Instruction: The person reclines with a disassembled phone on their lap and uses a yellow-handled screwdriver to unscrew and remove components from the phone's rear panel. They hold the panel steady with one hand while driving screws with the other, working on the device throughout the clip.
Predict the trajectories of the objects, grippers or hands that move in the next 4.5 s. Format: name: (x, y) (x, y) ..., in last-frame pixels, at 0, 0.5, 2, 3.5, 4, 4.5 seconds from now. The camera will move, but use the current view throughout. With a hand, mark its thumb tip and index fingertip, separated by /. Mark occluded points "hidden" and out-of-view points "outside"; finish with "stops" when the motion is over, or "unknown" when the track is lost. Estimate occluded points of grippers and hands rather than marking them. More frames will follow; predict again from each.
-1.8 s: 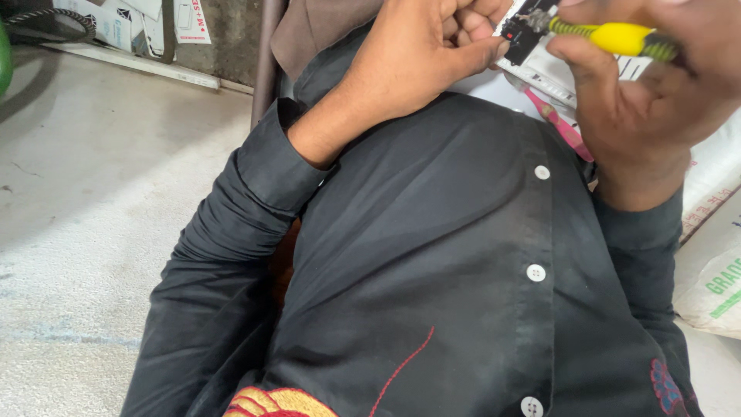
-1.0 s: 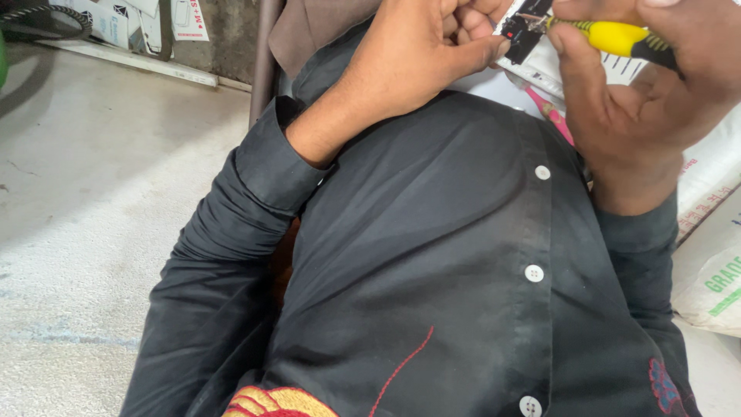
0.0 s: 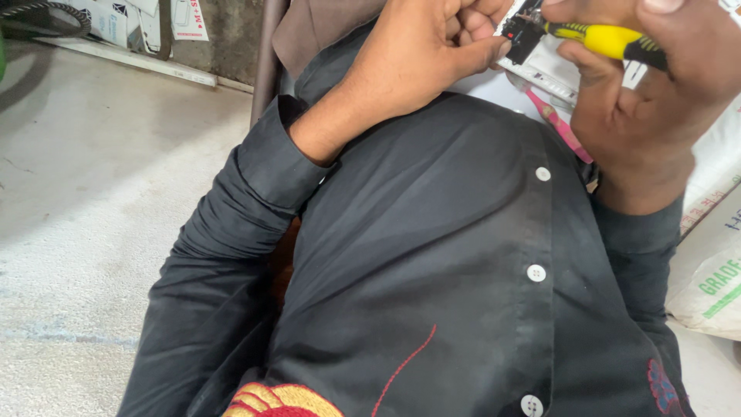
yellow and black screwdriver: (597, 37) (563, 38) (550, 29) (568, 37) (552, 34) (545, 21)
white device panel with black circuit strip: (556, 63) outside outside outside outside outside
left hand: (503, 47)/(510, 19) (480, 42)/(482, 32) (471, 34)/(474, 20) (497, 34)/(499, 21) (497, 22)/(498, 12) (494, 4)/outside
right hand: (565, 51)/(631, 18) (540, 32)/(579, 13) (537, 38)/outside (544, 35)/(596, 15) (559, 29)/(561, 33) (543, 13)/outside

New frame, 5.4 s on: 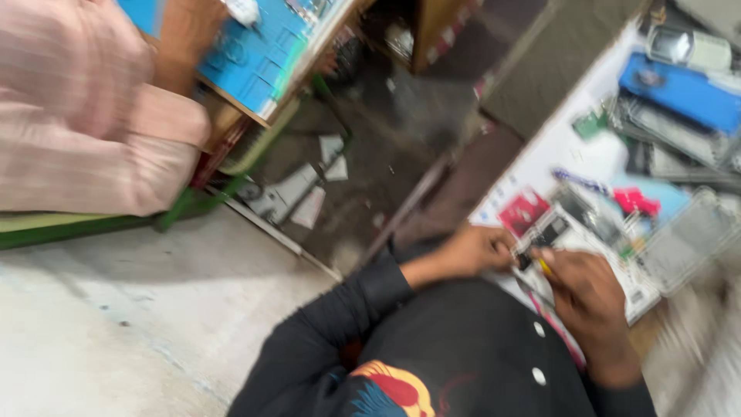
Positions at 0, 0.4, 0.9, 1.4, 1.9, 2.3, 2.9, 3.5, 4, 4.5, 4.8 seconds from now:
yellow and black screwdriver: (544, 266) (541, 269) (544, 269) (561, 274) (603, 297) (585, 291) (583, 290) (598, 299) (609, 321) (613, 332) (611, 336)
white device panel with black circuit strip: (585, 249) (583, 253) (584, 255) (582, 258) (584, 273) (581, 272) (583, 274) (602, 273) stops
left hand: (512, 261)/(515, 256) (506, 268)/(505, 263) (510, 269)/(509, 264) (506, 269)/(507, 260) (493, 265)/(494, 259) (488, 256)/(484, 260) (482, 247)/(479, 256) (481, 235)/(478, 234) (524, 294)/(536, 271) (532, 305)/(534, 288) (534, 306)/(533, 290)
right hand: (543, 266)/(546, 251) (531, 270)/(545, 255) (531, 269)/(549, 259) (549, 274)/(584, 265) (602, 294)/(644, 293) (581, 290)/(618, 285) (579, 294)/(616, 286) (595, 299)/(639, 296) (610, 326)/(653, 312) (614, 338)/(656, 319) (616, 341)/(638, 319)

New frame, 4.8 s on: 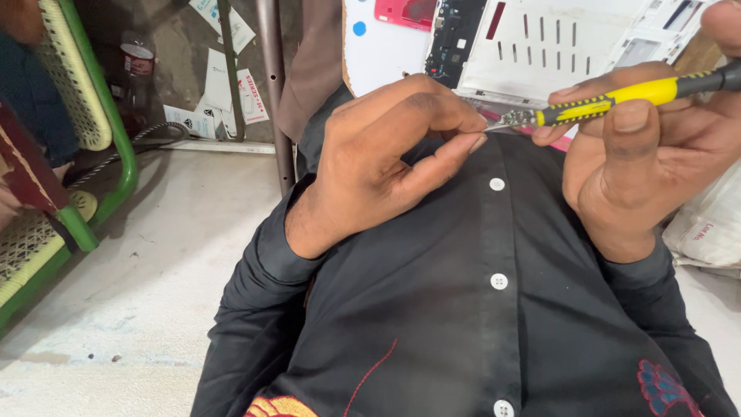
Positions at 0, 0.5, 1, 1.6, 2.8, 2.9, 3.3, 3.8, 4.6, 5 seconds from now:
yellow and black screwdriver: (625, 97) (622, 95) (619, 97) (614, 108) (596, 116) (594, 116) (590, 116) (600, 106) (628, 138) (628, 140)
left hand: (476, 138)/(462, 121) (476, 141)/(477, 116) (487, 137)/(477, 108) (485, 143)/(487, 109) (470, 146)/(482, 128) (471, 143)/(480, 126) (467, 140)/(473, 126) (459, 101)/(448, 97) (456, 108)/(451, 122) (455, 106)/(452, 124)
right hand: (630, 107)/(675, 40) (630, 105)/(633, 60) (632, 104)/(646, 84) (631, 98)/(642, 91) (605, 111)/(604, 111) (601, 115)/(607, 108) (588, 107)/(611, 104) (622, 100)/(629, 93) (642, 151)/(651, 121) (644, 164)/(660, 114)

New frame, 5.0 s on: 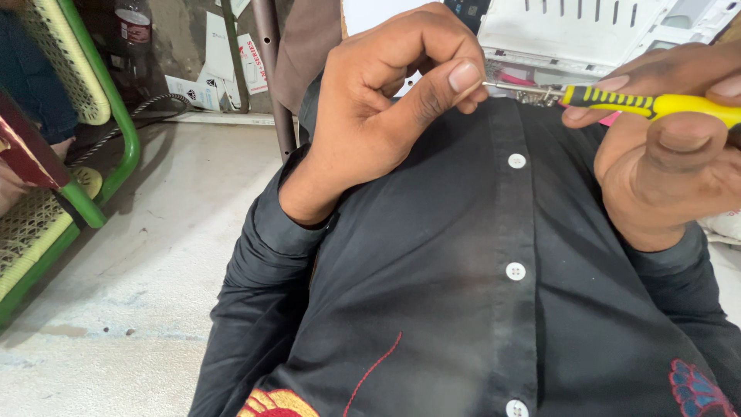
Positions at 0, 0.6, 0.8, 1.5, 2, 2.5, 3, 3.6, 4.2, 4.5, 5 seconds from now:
yellow and black screwdriver: (669, 107) (663, 109) (649, 119) (665, 96) outside outside outside (589, 20) (567, 33) (556, 35) (544, 36)
white device panel with black circuit strip: (579, 16) (579, 16) (579, 16) (579, 16) (579, 16) outside (560, 0) outside outside outside outside
left hand: (469, 70)/(465, 91) (466, 63)/(471, 85) (464, 57)/(471, 72) (468, 52)/(475, 47) (429, 17)/outside (460, 34)/outside (471, 34)/(458, 22) (470, 27)/(448, 23) (487, 18)/(463, 18) (492, 20)/(469, 17) (493, 21)/(468, 20)
right hand: (687, 135)/(711, 75) (665, 136)/(704, 80) (631, 139)/(701, 88) (659, 111)/(708, 70) outside outside outside (576, 13)/outside (558, 42)/(697, 2) (546, 42)/(663, 13) (533, 44)/(627, 9)

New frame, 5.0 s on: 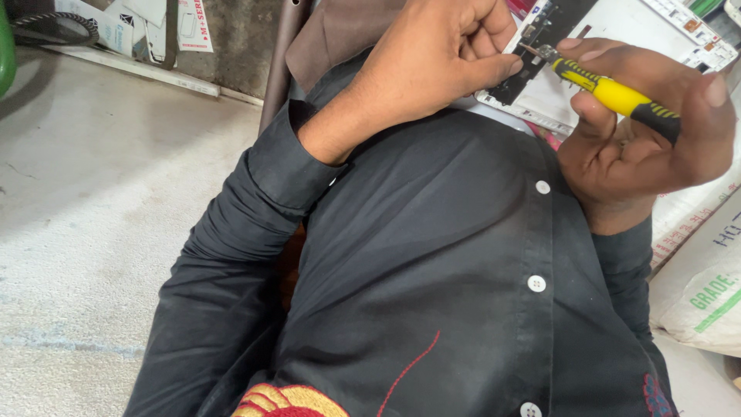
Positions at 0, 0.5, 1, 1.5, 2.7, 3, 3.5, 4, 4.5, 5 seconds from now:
yellow and black screwdriver: (607, 90) (602, 83) (602, 72) (597, 74) (588, 74) (590, 70) (594, 70) (579, 74) stops
right hand: (574, 93)/(716, 90) (561, 88)/(691, 66) (556, 83)/(675, 61) (553, 85)/(659, 64) (550, 84)/(625, 64) (555, 82)/(635, 58) (558, 67)/(639, 54) (556, 87)/(604, 68) (547, 97)/(595, 89) (553, 92)/(598, 82)

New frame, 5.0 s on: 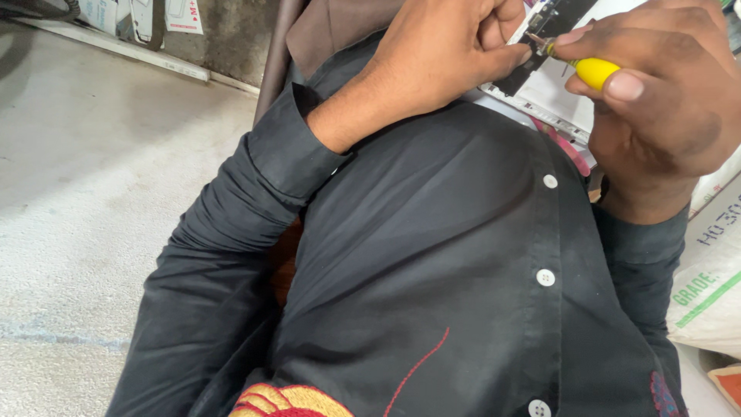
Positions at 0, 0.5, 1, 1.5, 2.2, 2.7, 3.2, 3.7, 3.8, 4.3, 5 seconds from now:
yellow and black screwdriver: (591, 70) (591, 68) (596, 65) (606, 66) (642, 101) (738, 307) outside outside outside outside (735, 327)
white device panel with black circuit strip: (608, 46) (608, 45) (609, 46) (611, 40) (615, 43) (740, 88) outside outside outside outside outside
left hand: (517, 53)/(493, 38) (520, 52)/(496, 38) (521, 51)/(497, 42) (522, 54)/(499, 36) (549, 58)/(527, 44) (604, 158)/(591, 134) (616, 185)/(596, 176) (609, 188)/(604, 179) (618, 191)/(608, 179) (637, 201)/(599, 177) (609, 178)/(582, 163)
right hand: (560, 87)/(611, 77) (567, 86)/(617, 74) (575, 84)/(622, 69) (571, 70)/(626, 44) (586, 117)/(650, 105) (707, 223)/(688, 209) outside outside (736, 335)/outside outside (735, 321)/(729, 290)

